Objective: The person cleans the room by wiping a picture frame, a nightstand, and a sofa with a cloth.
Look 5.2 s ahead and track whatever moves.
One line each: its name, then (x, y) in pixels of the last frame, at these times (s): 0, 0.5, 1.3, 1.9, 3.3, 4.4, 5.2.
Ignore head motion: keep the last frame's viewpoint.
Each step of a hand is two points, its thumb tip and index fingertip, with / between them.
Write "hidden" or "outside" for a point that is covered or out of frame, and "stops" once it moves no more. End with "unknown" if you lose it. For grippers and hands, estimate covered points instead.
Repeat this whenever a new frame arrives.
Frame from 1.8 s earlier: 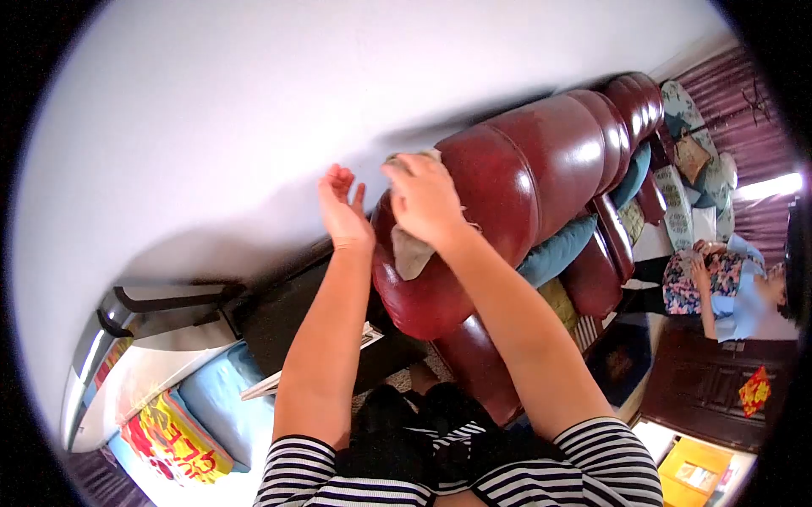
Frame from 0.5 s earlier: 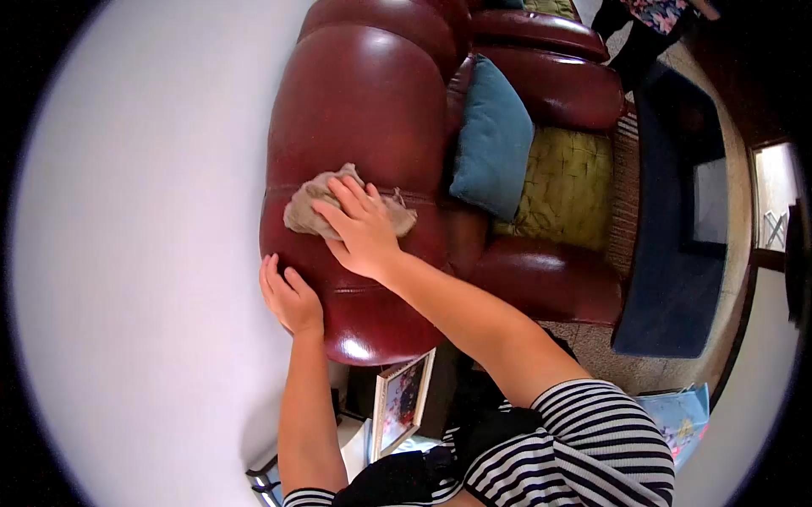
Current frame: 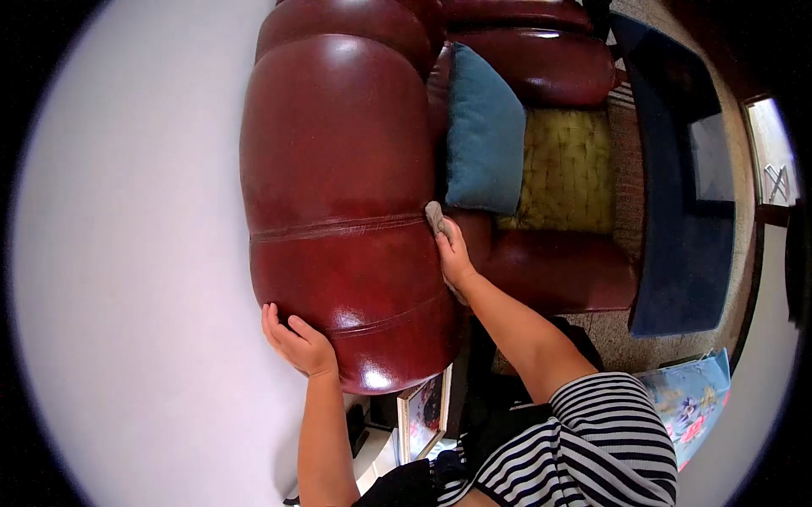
beige cleaning cloth: (439, 233) (442, 248) (243, 218) (256, 67) (266, 117) (351, 55) (394, 30)
right hand: (436, 234)/(437, 217) (436, 241)/(441, 224) (242, 253)/(232, 245) (234, 89)/(235, 84) (273, 130)/(250, 112) (350, 68)/(344, 44) (391, 31)/(393, 12)

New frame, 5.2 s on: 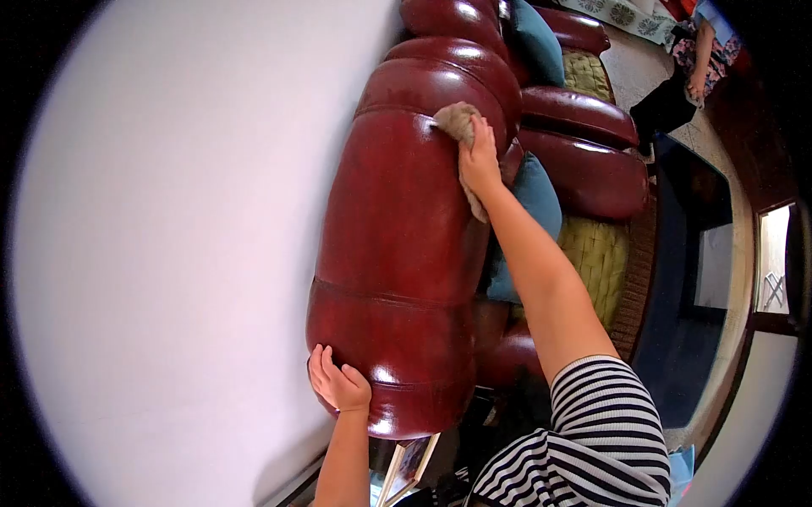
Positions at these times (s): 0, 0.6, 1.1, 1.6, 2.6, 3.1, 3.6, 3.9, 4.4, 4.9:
beige cleaning cloth: (464, 142) (479, 247) (494, 164) (494, 231) (517, 398) (526, 420) (523, 456) (547, 453) (612, 431) (566, 462)
left hand: (343, 365)/(326, 348) (355, 355)/(339, 337) (353, 356)/(336, 341) (354, 359)/(337, 342) (396, 399)/(393, 387) (469, 435)/(473, 428) (465, 451)/(464, 447) (483, 468)/(487, 454) (559, 440)/(571, 424) (548, 446)/(590, 436)
right hand: (461, 143)/(471, 117) (470, 263)/(485, 235) (491, 167)/(507, 153) (489, 230)/(502, 223) (540, 392)/(517, 375) (547, 426)/(535, 400) (568, 461)/(557, 429) (618, 433)/(610, 416) (644, 421)/(644, 392) (616, 400)/(608, 376)

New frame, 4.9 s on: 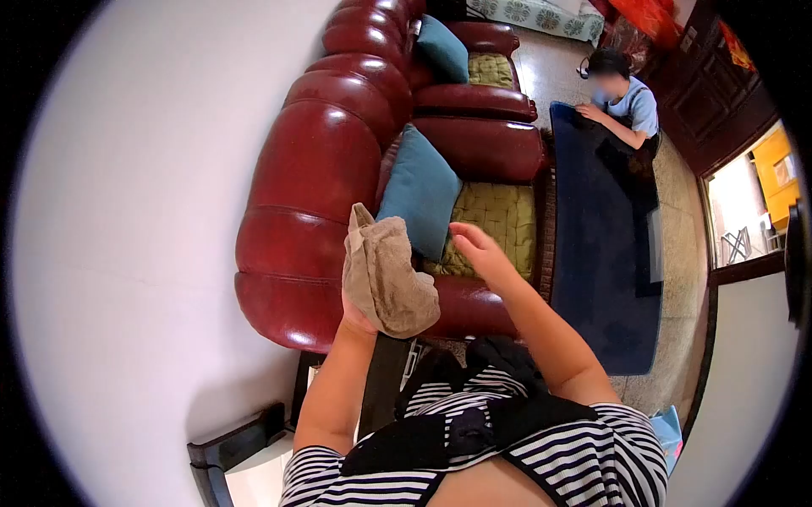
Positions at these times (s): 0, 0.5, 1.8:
beige cleaning cloth: (387, 274) (412, 288) (402, 274)
left hand: (357, 246)/(390, 229) (374, 289)/(391, 285) (324, 209)/(320, 197)
right hand: (451, 242)/(444, 231) (441, 258)/(430, 259) (417, 251)/(394, 262)

